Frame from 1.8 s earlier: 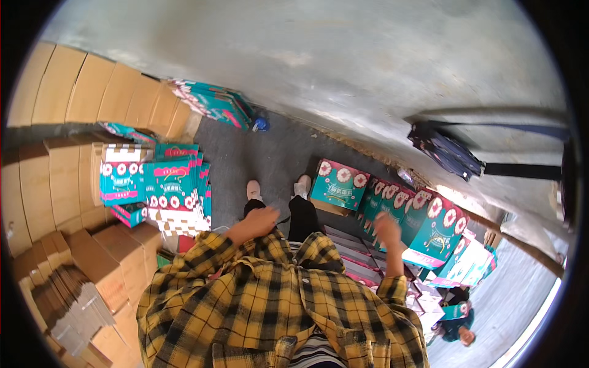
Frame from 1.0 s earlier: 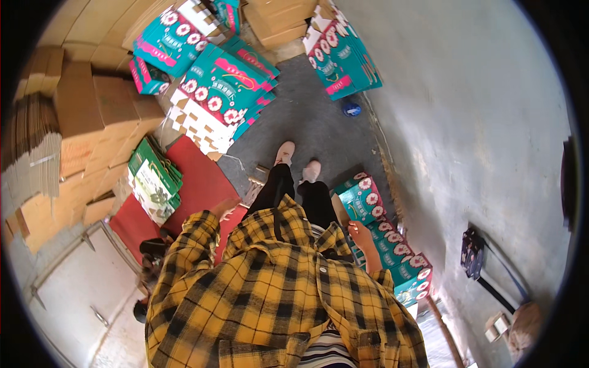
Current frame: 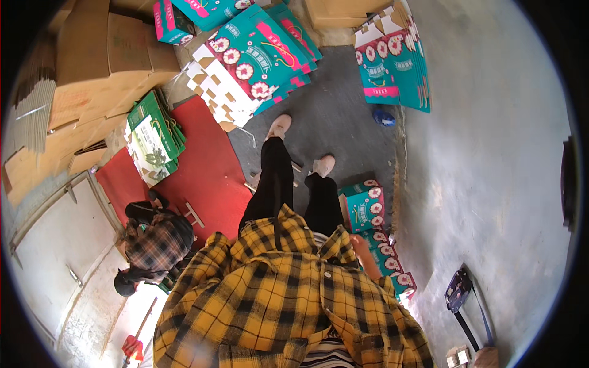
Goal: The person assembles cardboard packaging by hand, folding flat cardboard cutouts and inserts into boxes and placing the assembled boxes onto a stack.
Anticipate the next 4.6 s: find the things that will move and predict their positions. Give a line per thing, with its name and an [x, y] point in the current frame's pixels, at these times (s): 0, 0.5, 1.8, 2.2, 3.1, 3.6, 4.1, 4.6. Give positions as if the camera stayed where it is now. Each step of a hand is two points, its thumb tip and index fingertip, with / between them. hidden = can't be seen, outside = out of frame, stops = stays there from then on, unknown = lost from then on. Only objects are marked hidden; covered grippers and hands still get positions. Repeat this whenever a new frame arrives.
left hand: [250, 215]/[253, 219] [239, 206]/[242, 212] [244, 205]/[242, 210] [275, 190]/[270, 197] [289, 195]/[286, 187] [299, 163]/[304, 155] [299, 156]/[305, 151] [296, 160]/[302, 154]
right hand: [350, 234]/[348, 233] [330, 235]/[328, 236] [323, 262]/[316, 263] [325, 235]/[323, 236] [332, 211]/[340, 201] [353, 197]/[351, 192] [351, 199]/[350, 193] [345, 198]/[344, 192]

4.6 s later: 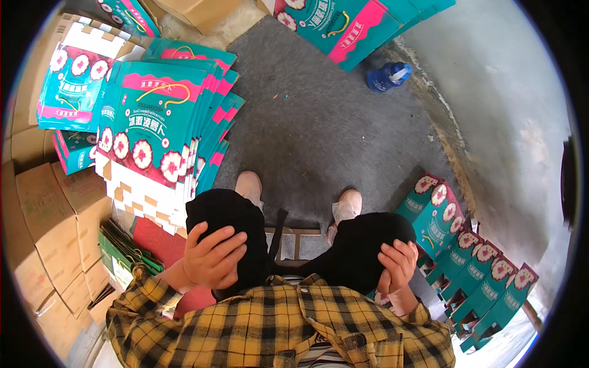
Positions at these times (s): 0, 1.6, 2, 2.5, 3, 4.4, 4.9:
teal and pink cardboard gift box: [147, 129] [147, 129] [147, 129] [147, 129] [147, 129] [126, 147] [211, 114]

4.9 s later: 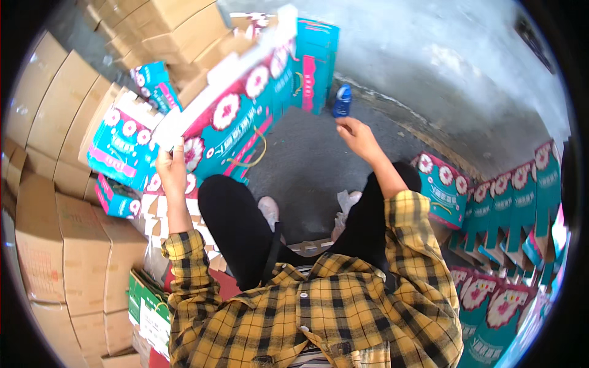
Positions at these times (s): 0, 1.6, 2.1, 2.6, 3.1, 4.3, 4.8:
teal and pink cardboard gift box: [235, 115] [308, 142] [319, 135] [317, 142] [316, 143] [297, 138] [296, 151]
left hand: [178, 139]/[177, 135] [294, 148]/[282, 126] [278, 176]/[288, 143] [301, 194]/[306, 163] [310, 199]/[306, 176] [303, 184]/[298, 162] [280, 181]/[284, 171]
right hand: [337, 127]/[337, 121] [313, 135]/[311, 139] [349, 108]/[349, 113] [340, 113]/[341, 116] [338, 113]/[340, 116] [326, 128]/[323, 130] [346, 113]/[344, 128]

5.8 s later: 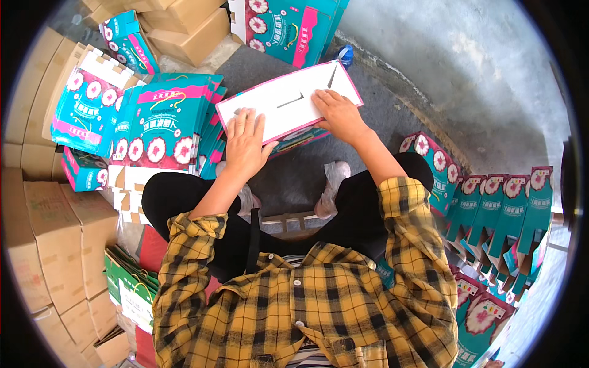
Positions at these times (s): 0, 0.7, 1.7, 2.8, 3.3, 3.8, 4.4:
teal and pink cardboard gift box: [288, 109] [281, 113] [296, 82] [301, 127] [295, 129] [299, 130] [297, 134]
left hand: [274, 138]/[262, 112] [250, 120]/[233, 101] [219, 112]/[227, 103] [239, 124]/[239, 119] [265, 134]/[249, 126] [254, 136]/[246, 130] [244, 129]/[242, 134]
right hand: [319, 121]/[315, 94] [323, 101]/[330, 86] [379, 82]/[364, 85] [363, 99]/[351, 107] [327, 113]/[333, 112] [345, 86]/[349, 89] [335, 124]/[332, 94]

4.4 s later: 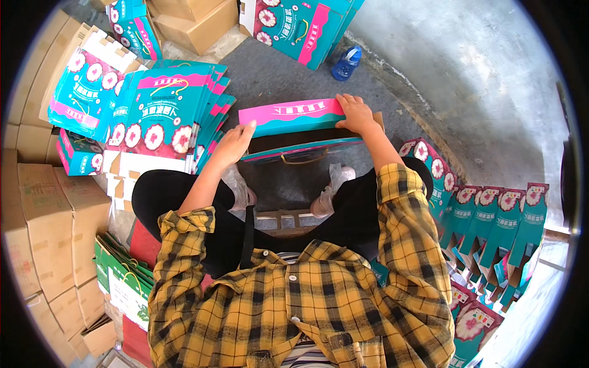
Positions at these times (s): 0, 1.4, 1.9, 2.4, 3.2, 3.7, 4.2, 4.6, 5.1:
teal and pink cardboard gift box: [299, 131] [300, 131] [301, 130] [302, 131] [337, 127] [432, 148] [438, 179] [443, 178] [448, 176]
left hand: [247, 121]/[243, 127] [258, 148]/[240, 127] [259, 145]/[243, 127] [258, 130]/[240, 131] [275, 109]/[259, 111] [390, 137]/[391, 115] [400, 186]/[403, 170] [381, 160]/[384, 149] [203, 151]/[201, 116]
right hand: [337, 123]/[337, 94] [337, 131]/[344, 129] [340, 134]/[347, 129] [358, 124]/[373, 124] [366, 130]/[382, 117] [453, 177]/[465, 171] [448, 222]/[455, 221] [409, 175]/[428, 166] [421, 170]/[438, 160]

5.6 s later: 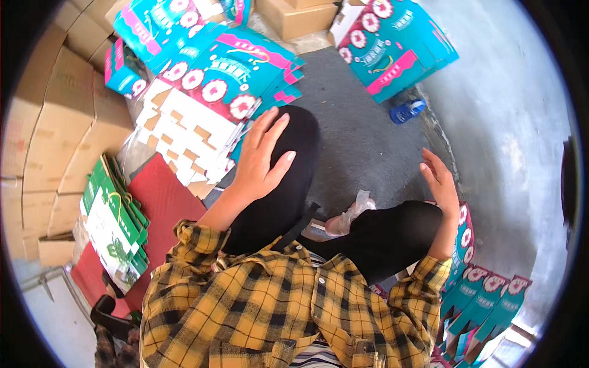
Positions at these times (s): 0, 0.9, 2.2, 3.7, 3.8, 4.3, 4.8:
teal and pink cardboard gift box: [214, 81] [220, 86] [374, 82] [399, 140] [403, 142] [410, 144] [408, 144]
left hand: [289, 151]/[285, 115] [236, 122]/[243, 123] [342, 37]/[339, 29] [382, 137]/[386, 105] [375, 139]/[385, 107] [357, 170]/[387, 150] [366, 180]/[381, 156]
right hand: [426, 166]/[427, 152] [417, 178]/[420, 167] [422, 179]/[428, 168] [422, 127]/[415, 133] [432, 131]/[426, 139] [443, 131]/[438, 138] [443, 131]/[438, 138]

